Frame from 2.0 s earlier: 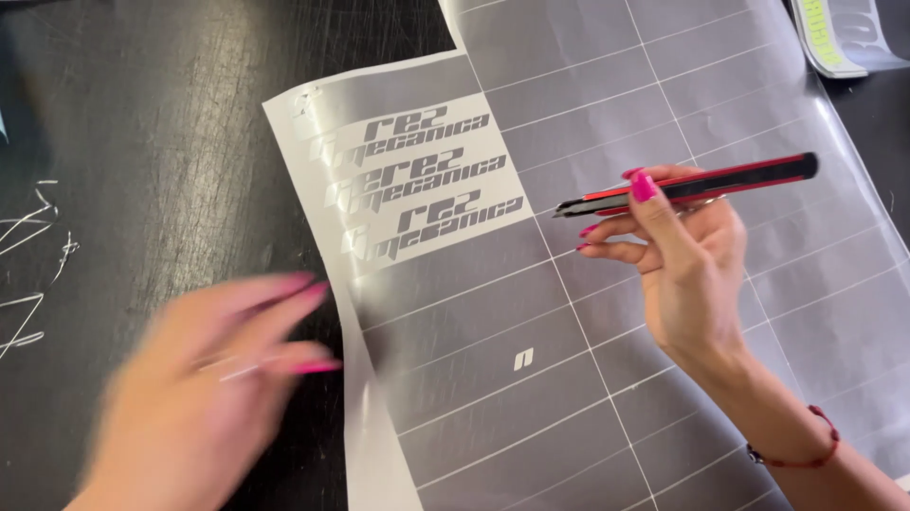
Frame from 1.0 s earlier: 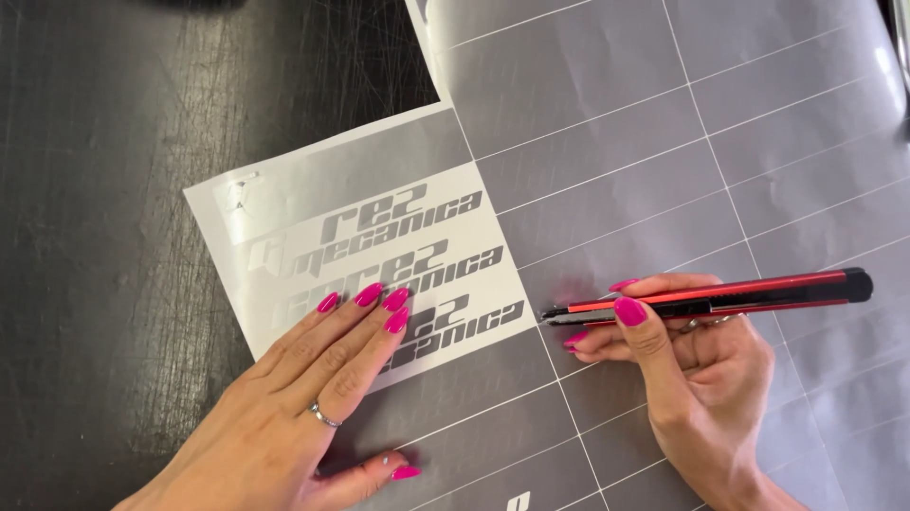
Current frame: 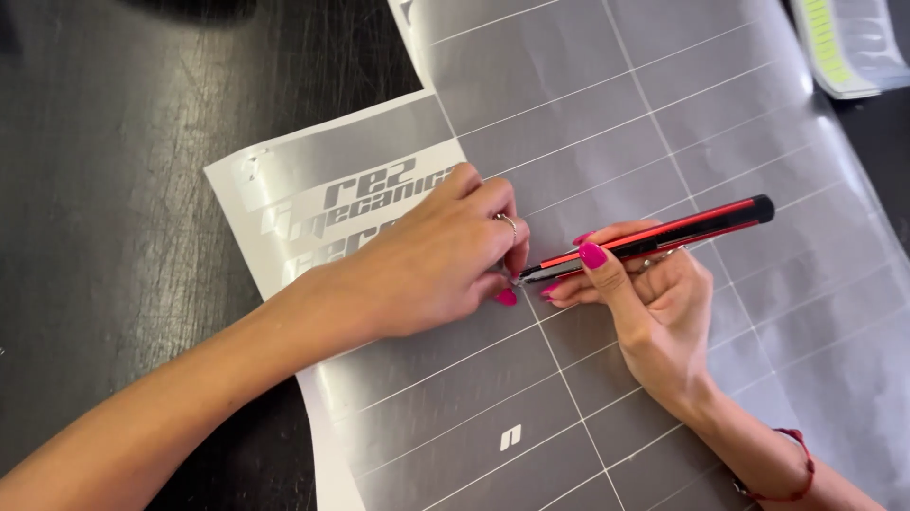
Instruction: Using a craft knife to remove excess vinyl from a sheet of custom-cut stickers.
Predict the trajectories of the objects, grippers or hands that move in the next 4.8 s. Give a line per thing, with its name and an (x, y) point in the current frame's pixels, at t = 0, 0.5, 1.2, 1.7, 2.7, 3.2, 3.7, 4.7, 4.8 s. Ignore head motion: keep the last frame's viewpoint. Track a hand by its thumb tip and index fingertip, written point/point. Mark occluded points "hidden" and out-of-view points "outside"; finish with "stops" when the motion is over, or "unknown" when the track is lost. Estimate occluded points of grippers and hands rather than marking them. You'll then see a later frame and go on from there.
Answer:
red and black craft knife: (647, 243) (538, 446) (528, 408) (515, 418) (508, 421) (520, 430) (520, 429) (513, 426) (511, 423)
strip of excess silver vinyl: (515, 282) (520, 287) (529, 294) (530, 303) (523, 309) (523, 316) (524, 319) (509, 315) (508, 315)
left hand: (509, 281)/(507, 277) (524, 275)/(508, 286) (511, 266)/(512, 290) (507, 267)/(505, 296) (510, 273)/(510, 290) (516, 284)/(509, 308) (509, 288)/(509, 313) (482, 277)/(501, 313) (486, 277)/(499, 314)
right hand: (586, 246)/(576, 251) (530, 382)/(530, 349) (571, 366)/(524, 313) (558, 378)/(491, 325) (530, 376)/(499, 329) (569, 403)/(507, 336) (561, 405)/(505, 337) (563, 407)/(494, 339) (563, 407)/(492, 339)

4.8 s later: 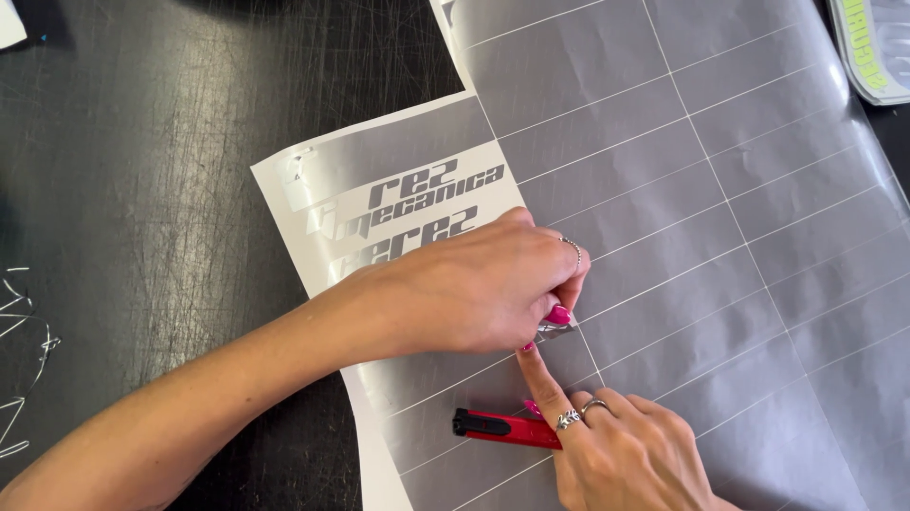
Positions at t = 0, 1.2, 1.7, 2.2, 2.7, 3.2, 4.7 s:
red and black craft knife: (547, 434) (548, 449) (546, 435) (633, 509) (667, 271) (656, 274) (652, 260)
strip of excess silver vinyl: (553, 329) (555, 336) (549, 350) (516, 369) (513, 362) (515, 360) (505, 358)
left hand: (531, 290)/(543, 328) (484, 349)/(557, 336) (488, 347)/(550, 336) (481, 396)/(511, 381) (486, 399)/(506, 383) (486, 401)/(514, 378) (490, 390)/(488, 348)
right hand: (598, 419)/(529, 350) (597, 428)/(518, 365) (585, 417)/(527, 361) outside/(570, 465) (595, 296)/(603, 278) (582, 308)/(599, 294) (591, 287)/(596, 278)

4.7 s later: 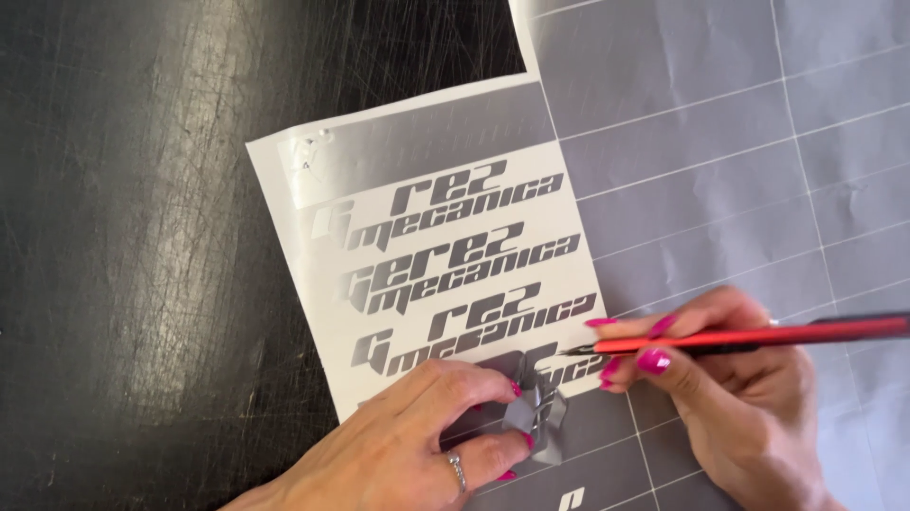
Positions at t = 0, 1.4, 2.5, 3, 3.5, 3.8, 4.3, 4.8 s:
red and black craft knife: (746, 338) (733, 365) (747, 360) (748, 348) (752, 407) (737, 360) (739, 364) (752, 366)
strip of excess silver vinyl: (535, 417) (535, 409) (535, 408) (521, 407) (531, 388) (532, 393) stops
left hand: (514, 459)/(514, 399) (511, 453)/(508, 399) (510, 456)/(511, 394) (500, 433)/(501, 386) (534, 423)/(522, 371) (502, 388)/(531, 357) (494, 414)/(534, 342) (510, 420)/(539, 358)
right hand: (656, 353)/(664, 343) (635, 383)/(649, 361) (642, 386)/(664, 363) (651, 380)/(671, 351) (631, 403)/(654, 391) (621, 383)/(647, 360) (611, 391)/(644, 367) (637, 386)/(669, 356)

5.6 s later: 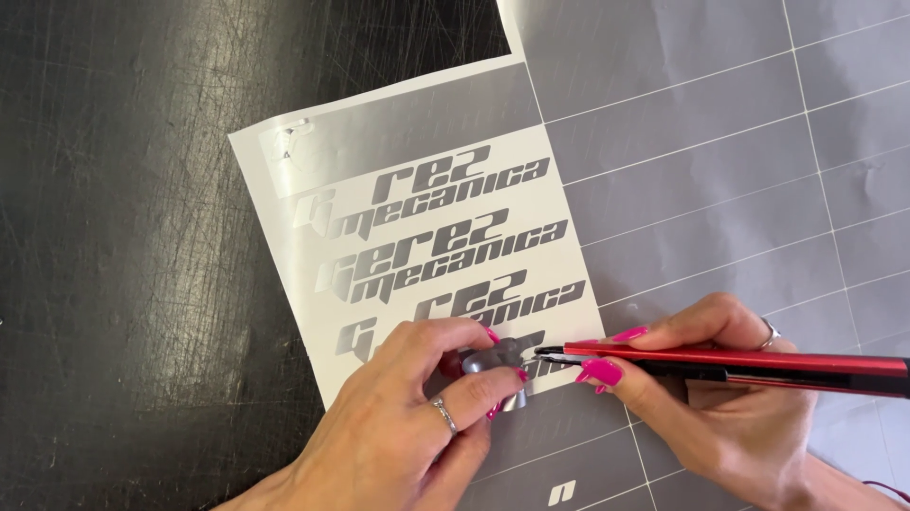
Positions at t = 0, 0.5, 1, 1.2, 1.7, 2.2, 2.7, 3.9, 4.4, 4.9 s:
red and black craft knife: (732, 365) (729, 368) (724, 371) (724, 372) (725, 381) (712, 379) stops
left hand: (484, 403)/(519, 379) (488, 409)/(514, 367) (489, 404)/(512, 360) (491, 401)/(513, 361) (490, 407)/(510, 366) (489, 404)/(509, 361) stops
right hand: (602, 374)/(639, 354) (600, 376)/(638, 357) (601, 381)/(633, 357) (598, 382)/(630, 358) (619, 383)/(637, 373) (618, 387)/(634, 368) (614, 387)/(631, 369) (612, 382)/(633, 370) (613, 384)/(638, 369) (608, 384)/(630, 368)

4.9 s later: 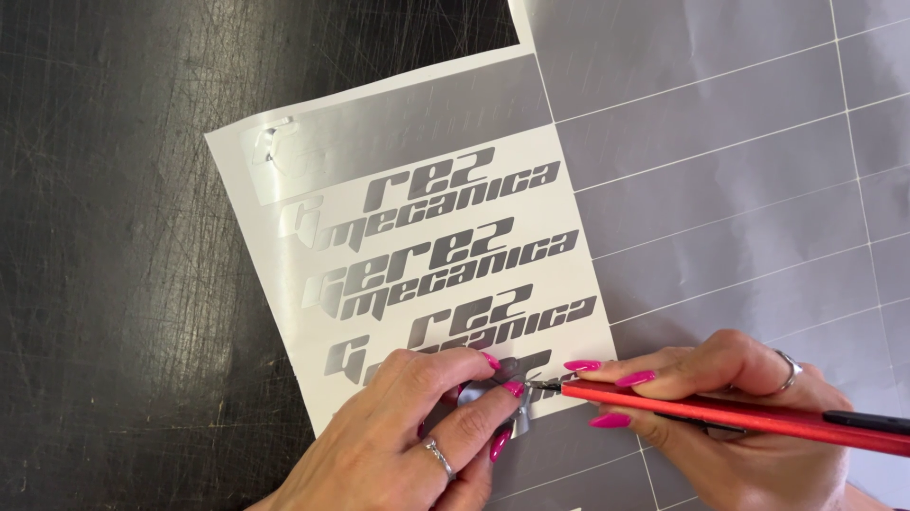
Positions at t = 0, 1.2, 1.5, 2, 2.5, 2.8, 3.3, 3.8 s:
red and black craft knife: (734, 413) (729, 413) (732, 411) (738, 400) (714, 402) (717, 403) (734, 402) (732, 408)
left hand: (491, 424)/(510, 385) (491, 423)/(511, 386) (490, 426)/(510, 388) (474, 441)/(499, 404) (481, 446)/(496, 401) (470, 438)/(492, 400) (448, 437)/(484, 399) (430, 440)/(477, 397)
right hand: (622, 411)/(647, 396) (616, 412)/(646, 399) (620, 407)/(647, 398) (617, 401)/(656, 392) (618, 388)/(647, 396) (621, 392)/(653, 397) (615, 390)/(654, 391) (618, 405)/(656, 397)

